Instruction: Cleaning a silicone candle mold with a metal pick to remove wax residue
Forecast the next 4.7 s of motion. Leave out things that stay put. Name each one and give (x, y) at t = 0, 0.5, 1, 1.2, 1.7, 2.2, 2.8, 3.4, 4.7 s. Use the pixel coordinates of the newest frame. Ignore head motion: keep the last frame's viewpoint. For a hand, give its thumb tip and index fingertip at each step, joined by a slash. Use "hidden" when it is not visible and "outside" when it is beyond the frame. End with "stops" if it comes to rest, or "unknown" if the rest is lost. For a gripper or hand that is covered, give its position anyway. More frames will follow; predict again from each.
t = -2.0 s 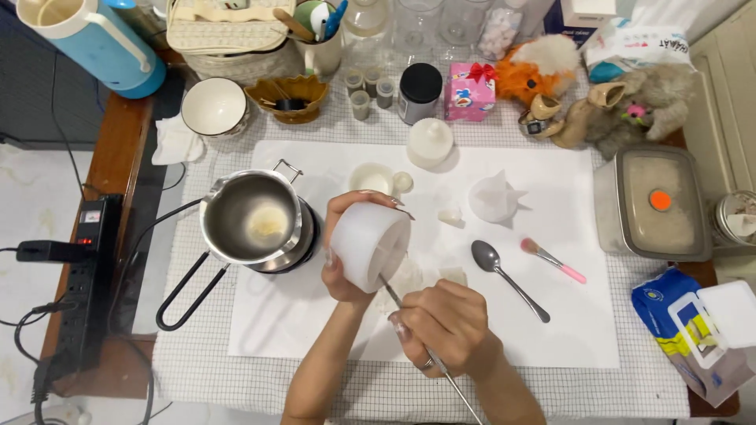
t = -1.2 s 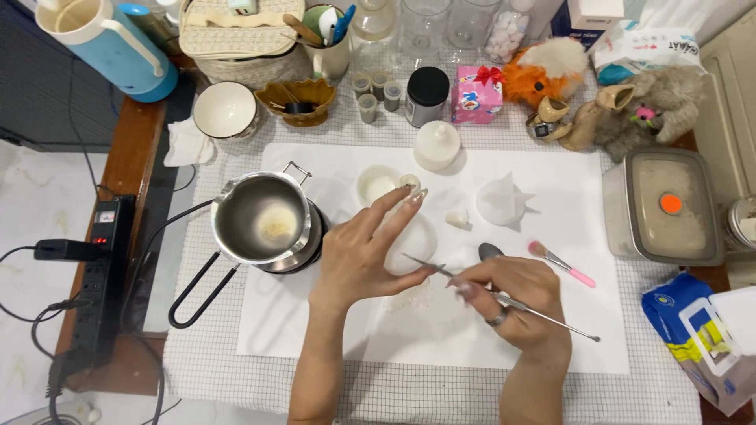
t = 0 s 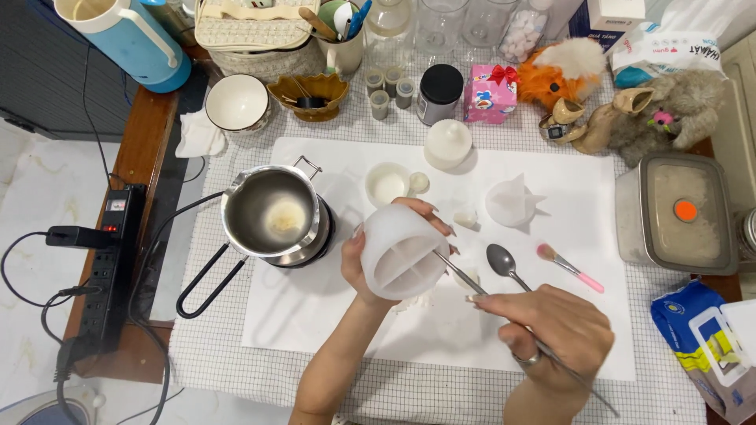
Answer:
white cylindrical silicone mold with cross divider: (403, 250) (400, 260) (396, 257) (396, 254) (397, 261) (405, 251) (407, 254) (418, 260) (407, 267)
long metal pick: (526, 332) (472, 359) (477, 349) (489, 342) (466, 349) (474, 332) (487, 343) (488, 342) (516, 336)
left hand: (361, 235)/(427, 211) (352, 240)/(427, 226) (348, 230)/(419, 223) (349, 229)/(417, 220) (350, 240)/(419, 230) (363, 222)/(428, 221) (362, 227)/(427, 221) (376, 244)/(437, 227) (366, 258)/(425, 233)
right hand: (509, 335)/(481, 304) (455, 368)/(439, 338) (443, 347)/(440, 326) (454, 337)/(449, 312) (454, 366)/(439, 346) (467, 342)/(445, 319) (480, 353)/(452, 328) (484, 329)/(452, 329) (492, 324)/(468, 325)

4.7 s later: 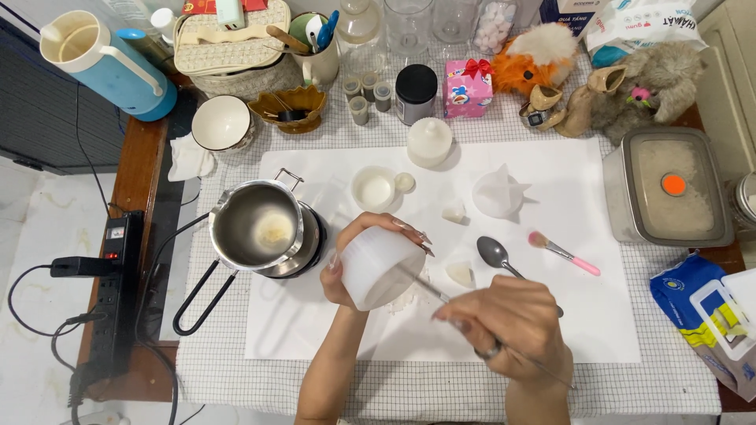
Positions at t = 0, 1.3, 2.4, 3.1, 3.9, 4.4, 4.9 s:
white cylindrical silicone mold with cross divider: (380, 268) (374, 269) (373, 265) (368, 253) (382, 215) (398, 227) (389, 230)
long metal pick: (484, 326) (465, 325) (439, 336) (504, 345) (543, 307) (456, 291) (464, 294)
left hand: (338, 262)/(397, 233) (326, 261)/(388, 233) (322, 253)/(380, 225) (331, 221)/(375, 211) (374, 207)/(372, 186) (395, 224)/(383, 196) (383, 224)/(355, 196)
right hand: (458, 316)/(442, 319) (454, 320)/(436, 315) (427, 336)/(410, 325) (508, 342)/(497, 335) (518, 273)/(514, 266) (442, 270)/(435, 269) (459, 292)/(454, 285)

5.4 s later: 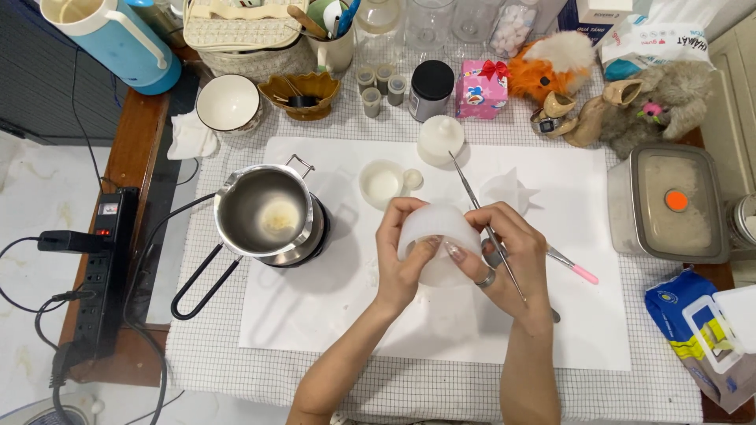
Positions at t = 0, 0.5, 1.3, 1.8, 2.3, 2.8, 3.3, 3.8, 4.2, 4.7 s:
white cylindrical silicone mold with cross divider: (438, 243) (430, 243) (445, 236) (424, 221) (436, 221) (426, 225) (433, 239) (438, 238) (439, 244) (424, 244)
long metal pick: (487, 228) (470, 228) (489, 223) (519, 216) (528, 243) (479, 273) (470, 339) (479, 349) (487, 358) (454, 294)
left hand: (431, 240)/(422, 209) (435, 247)/(435, 230) (445, 245)/(440, 195) (448, 245)/(431, 173) (457, 247)/(435, 180) (442, 247)/(401, 168) (455, 263)/(423, 185) (455, 263)/(447, 198) (454, 272)/(447, 194) (444, 273)/(445, 193)
right hand: (445, 247)/(462, 227) (451, 236)/(444, 231) (461, 230)/(463, 211) (490, 257)/(495, 204) (541, 244)/(537, 237) (496, 285)/(495, 269) (475, 330)/(461, 322) (466, 344)/(454, 361) (487, 375)/(459, 365) (458, 320)/(442, 335)

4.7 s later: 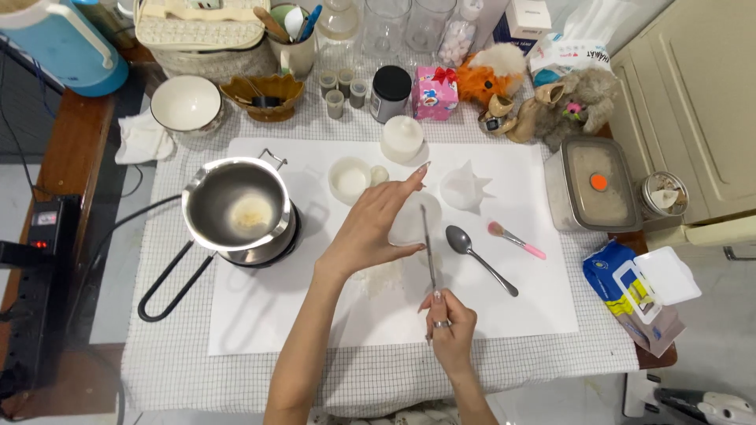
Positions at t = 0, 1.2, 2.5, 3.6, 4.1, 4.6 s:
white cylindrical silicone mold with cross divider: (405, 221) (415, 211) (410, 215) (385, 210) (389, 221) (403, 215)
long metal pick: (431, 272) hidden (423, 263) (618, 266) (508, 307) (469, 284)
left hand: (424, 248)/(423, 171) (422, 242)/(418, 170) (414, 247)/(422, 172) (334, 185)/(401, 155) (349, 192)/(412, 197) (373, 197)/(416, 187)
right hand: (438, 294)/(423, 312) (486, 331)/(469, 330) (429, 295)/(423, 317) (662, 303)/(618, 265) (574, 340)/(523, 337) (494, 324)/(461, 298)

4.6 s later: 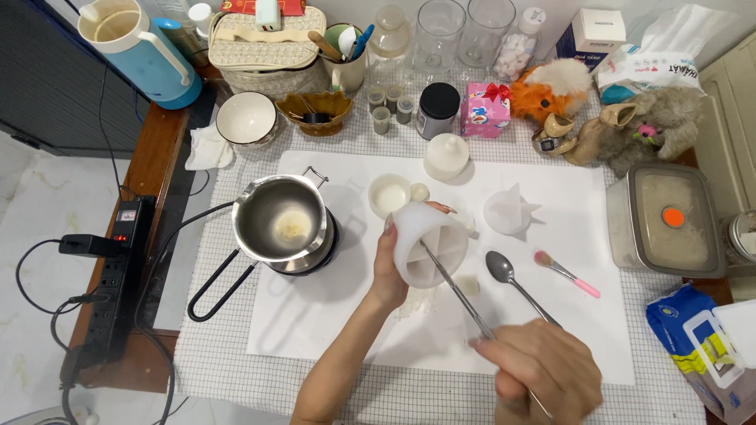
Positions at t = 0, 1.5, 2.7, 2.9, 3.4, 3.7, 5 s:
white cylindrical silicone mold with cross divider: (430, 244) (443, 249) (441, 246) (438, 245) (443, 251) (446, 251) (434, 254)
long metal pick: (487, 332) (532, 299) (538, 303) (549, 315) (549, 310) (535, 303) (561, 337)
right hand: (507, 382)/(479, 343) (566, 345)/(528, 309) (509, 285)/(497, 274) (519, 297)/(505, 286) (517, 297)/(503, 281) (505, 284)/(492, 275) (533, 325)/(501, 307)

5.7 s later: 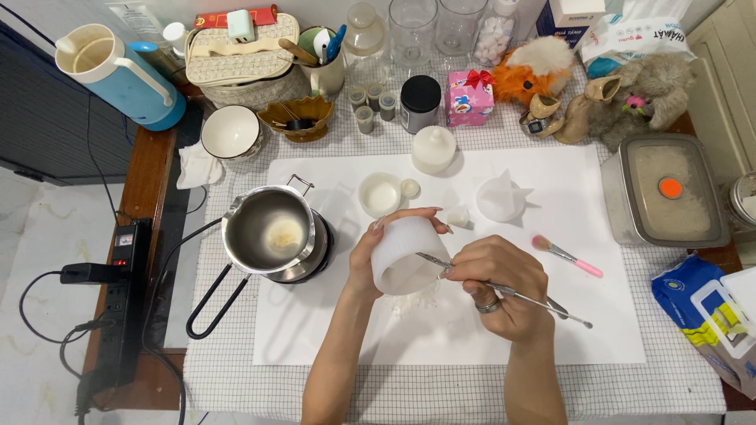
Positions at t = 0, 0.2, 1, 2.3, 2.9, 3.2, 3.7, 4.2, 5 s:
white cylindrical silicone mold with cross divider: (409, 256) (403, 252) (396, 301) (399, 275) (390, 274) (401, 228) (393, 247) (391, 243) (410, 235)
long metal pick: (504, 289) (529, 297) (553, 232) (554, 211) (547, 218) (538, 281) (447, 319) (437, 319) (457, 318)
left hand: (380, 225)/(439, 211) (369, 221)/(428, 205) (382, 266)/(459, 257) (389, 231)/(451, 214) (373, 232)/(436, 200) (358, 210)/(420, 177) (344, 228)/(407, 200) (345, 225)/(399, 194) (352, 214)/(414, 188)
right hand: (467, 284)/(448, 280) (498, 302)/(472, 292) (541, 230)/(519, 247) (544, 201)/(523, 219) (555, 203)/(527, 223) (542, 279)/(514, 274) (419, 310)/(410, 289) (414, 305)/(407, 290) (438, 303)/(423, 294)

